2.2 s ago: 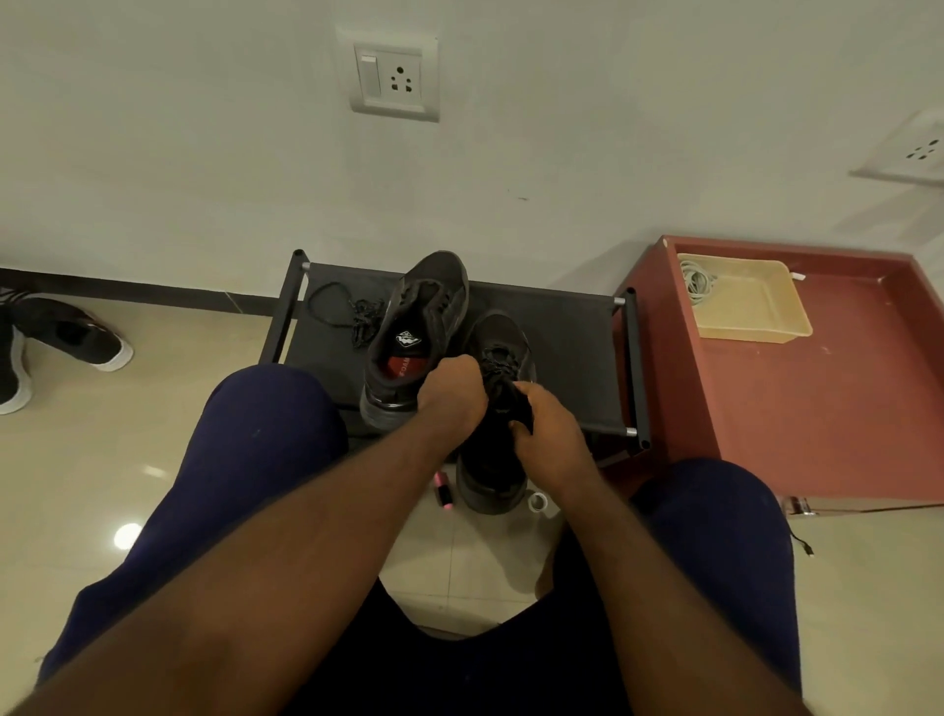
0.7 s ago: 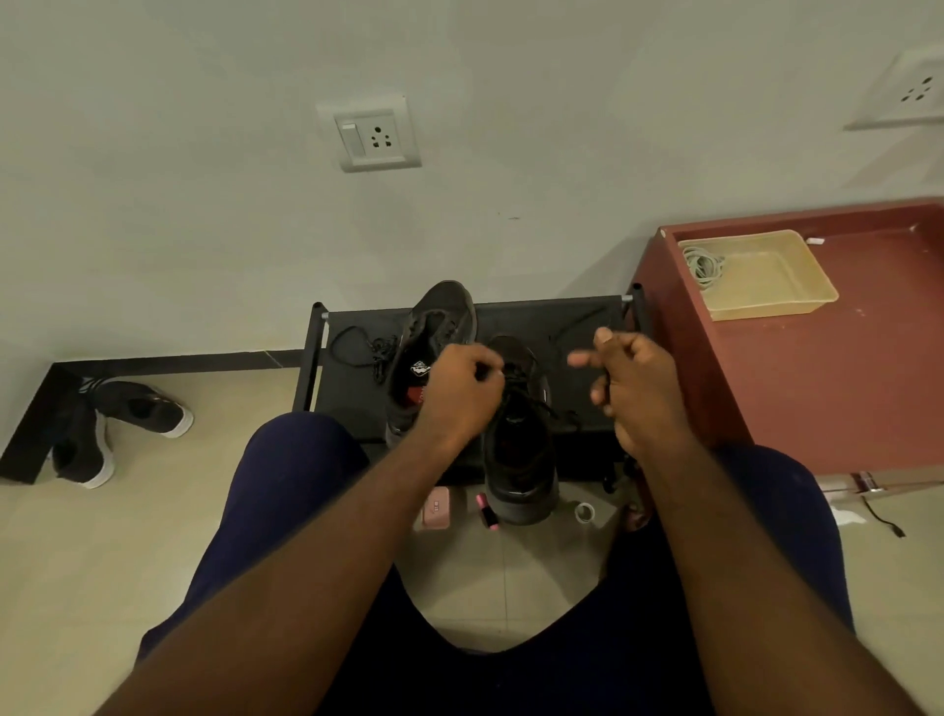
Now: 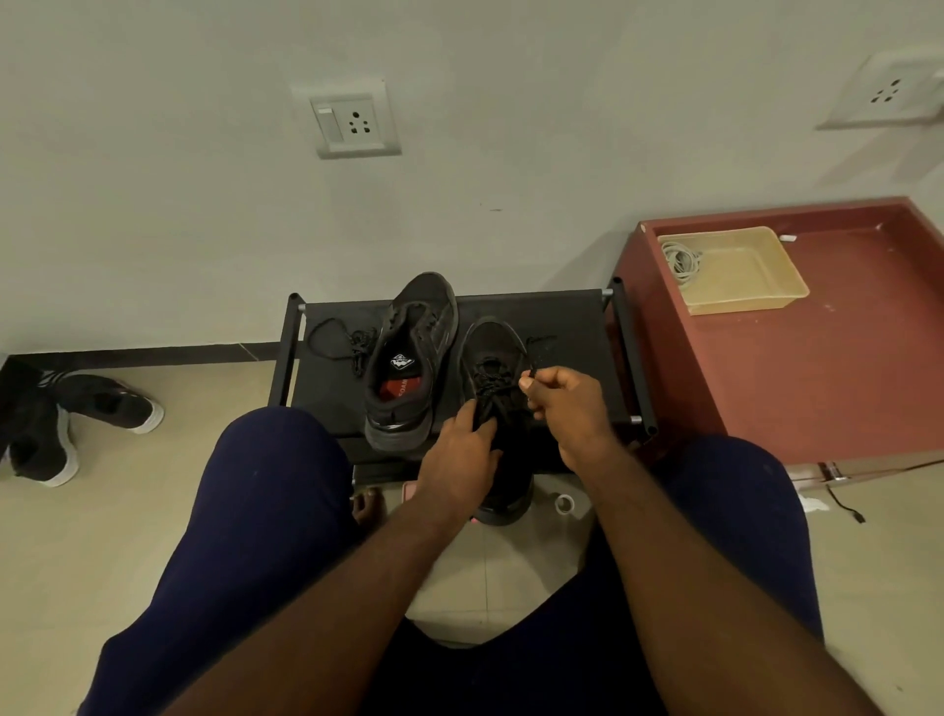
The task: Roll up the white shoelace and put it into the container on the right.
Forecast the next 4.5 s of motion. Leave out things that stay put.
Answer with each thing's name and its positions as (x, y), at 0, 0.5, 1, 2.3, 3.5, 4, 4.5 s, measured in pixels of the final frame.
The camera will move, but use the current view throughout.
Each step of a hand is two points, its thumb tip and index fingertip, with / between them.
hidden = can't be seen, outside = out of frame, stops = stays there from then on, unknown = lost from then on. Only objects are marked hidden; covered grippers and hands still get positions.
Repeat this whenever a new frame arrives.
black shoelace of the sneaker: (512, 378) (512, 385) (507, 385) (499, 382) (482, 379) (482, 389) (480, 374)
left hand: (498, 447)/(495, 411) (495, 450)/(497, 414) (493, 447)/(495, 412) (490, 402)/(492, 406) (444, 369)/(448, 371) (466, 446)/(462, 461) (423, 333)/(424, 346)
right hand: (525, 383)/(522, 380) (513, 396)/(518, 398) (507, 402)/(512, 409) (517, 410)/(507, 421) (510, 409)/(510, 389) (512, 402)/(513, 391) (514, 402)/(513, 400)

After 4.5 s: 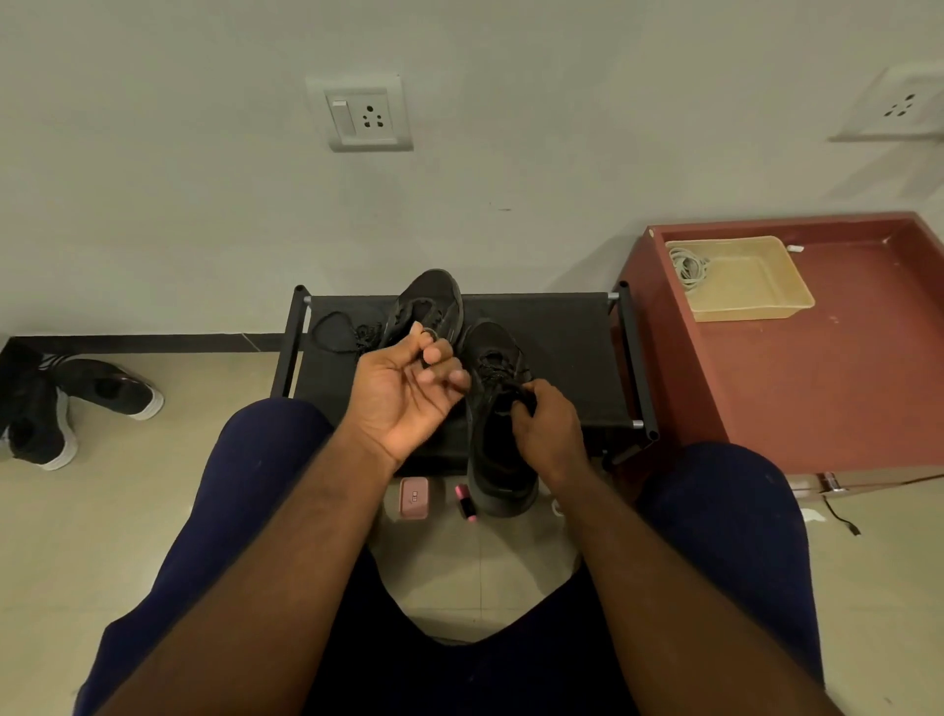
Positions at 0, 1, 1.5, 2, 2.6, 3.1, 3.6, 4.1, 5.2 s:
black shoelace of the sneaker: (487, 372) (496, 376) (509, 378) (523, 377) (510, 371) (512, 377) (494, 387) (492, 391) (510, 379)
left hand: (432, 329)/(433, 342) (457, 394)/(453, 408) (495, 416)/(478, 411) (498, 396)/(481, 410) (498, 411)/(499, 377) (502, 413)/(476, 413) (499, 423)/(484, 442) (490, 431)/(478, 450) (507, 412)/(482, 423)
right hand: (517, 402)/(517, 400) (517, 399)/(523, 405) (527, 390)/(531, 406) (534, 387)/(535, 402) (521, 382)/(520, 390) (507, 409)/(521, 386) (513, 411)/(517, 404) (518, 407)/(521, 404) (531, 380)/(523, 395)

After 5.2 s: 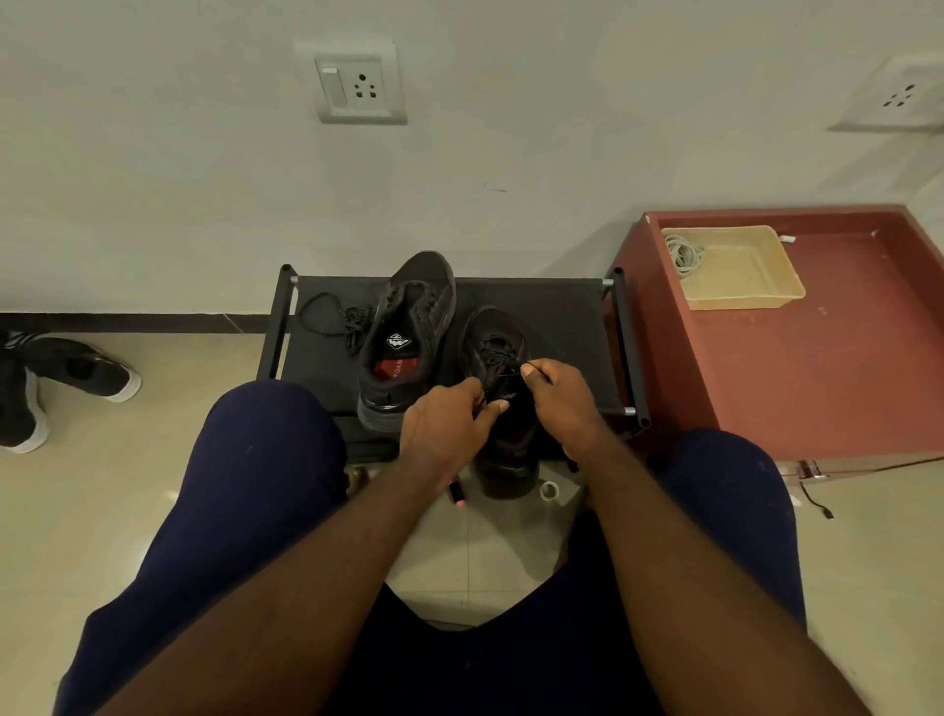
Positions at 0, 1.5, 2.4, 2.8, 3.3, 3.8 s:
black shoelace of the sneaker: (504, 365) (500, 364) (484, 364) (526, 375) (494, 363) (486, 364)
left hand: (503, 398)/(477, 408) (500, 384)/(505, 397) (478, 369)/(488, 390) (510, 377)/(527, 367) (484, 384)/(476, 375) (466, 386)/(476, 384)
right hand: (526, 366)/(517, 381) (512, 371)/(505, 381) (487, 344)/(482, 373) (585, 336)/(583, 328) (501, 378)/(499, 376) (489, 379)/(487, 384)

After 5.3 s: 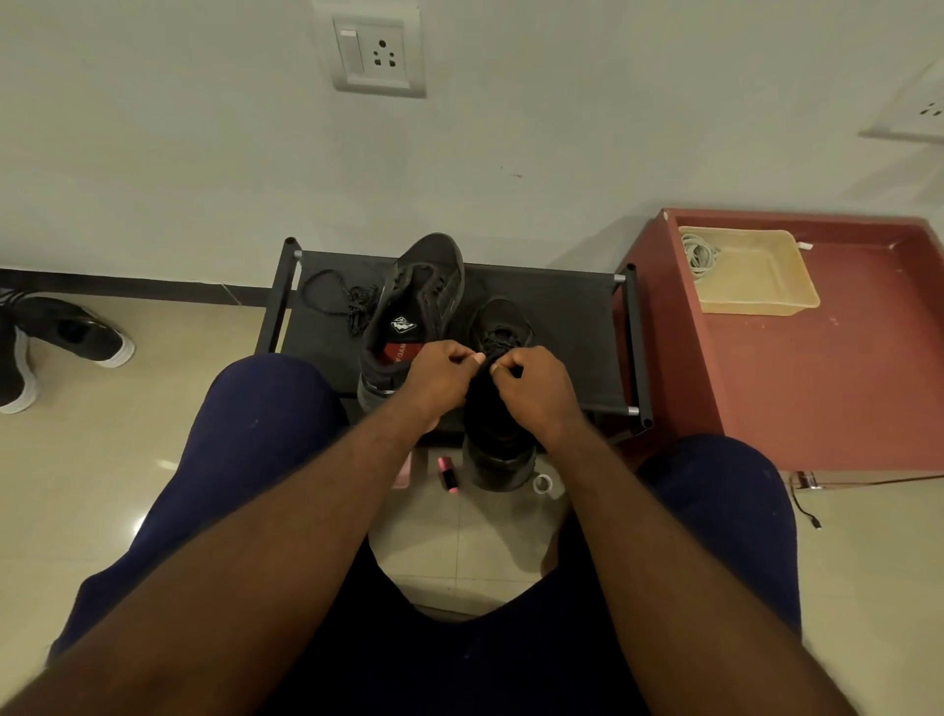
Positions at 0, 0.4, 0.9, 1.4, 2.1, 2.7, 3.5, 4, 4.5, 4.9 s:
black shoelace of the sneaker: (494, 350) (492, 349) (480, 355) (484, 352) (483, 355) (480, 355) (483, 347) (466, 347) (480, 349) (484, 349)
left hand: (481, 356)/(481, 363) (482, 352)/(484, 363) (435, 320)/(445, 324) (471, 355)/(474, 368) (459, 347)/(465, 354) (464, 350)/(475, 359) (469, 353)/(466, 361) (408, 308)/(415, 330) (465, 361)/(465, 329) (461, 362)/(467, 371)
right hand: (496, 367)/(492, 380) (498, 371)/(493, 384) (500, 371)/(488, 372) (499, 372)/(487, 372) (501, 363)/(487, 363) (495, 365)/(484, 366) (494, 367)/(476, 367) (490, 363)/(473, 372) (476, 369)/(475, 376) (478, 370)/(476, 376)

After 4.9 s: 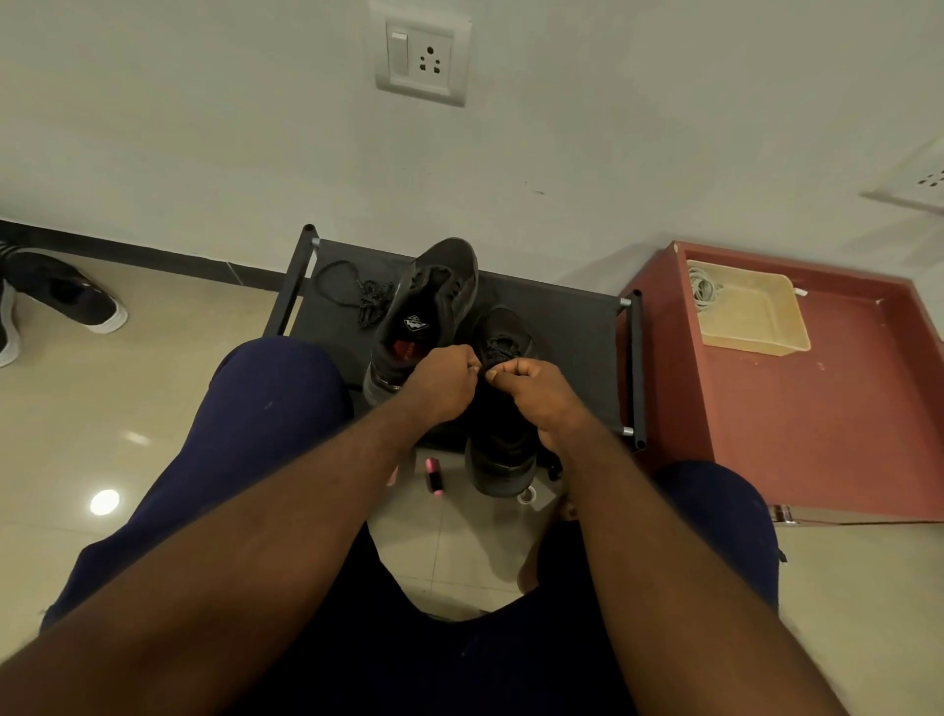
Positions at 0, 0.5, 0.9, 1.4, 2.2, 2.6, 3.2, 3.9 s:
left hand: (472, 366)/(476, 376) (470, 362)/(475, 373) (476, 360)/(481, 379) (486, 354)/(488, 373) (495, 363)/(479, 389) (493, 363)/(491, 369) (500, 360)/(500, 363) (488, 358)/(484, 373)
right hand: (488, 376)/(485, 381) (495, 371)/(485, 374) (492, 370)/(486, 373) (506, 374)/(502, 382) (525, 392)/(521, 377) (522, 392)/(518, 376) (524, 392)/(519, 375) (545, 379)/(534, 386)

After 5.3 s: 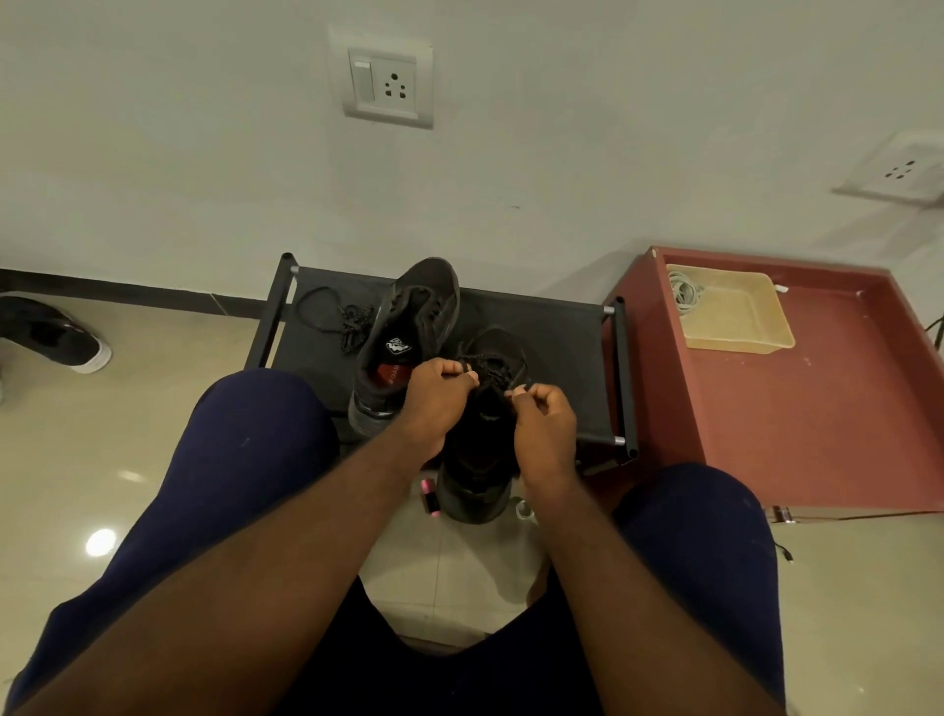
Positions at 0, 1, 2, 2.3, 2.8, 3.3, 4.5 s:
black shoelace of the sneaker: (494, 369) (505, 365) (489, 373) (488, 366) (455, 348) (492, 381) (493, 378)
left hand: (475, 376)/(472, 373) (489, 370)/(493, 377) (473, 375)/(483, 365) (492, 386)/(498, 338) (373, 274)/(392, 279) (405, 316)/(352, 277) (460, 362)/(448, 377)
right hand: (514, 394)/(514, 398) (539, 333)/(536, 326) (492, 378)/(493, 397) (497, 362)/(491, 381) (505, 377)/(501, 374) (525, 397)/(520, 403) (528, 397)/(521, 404)

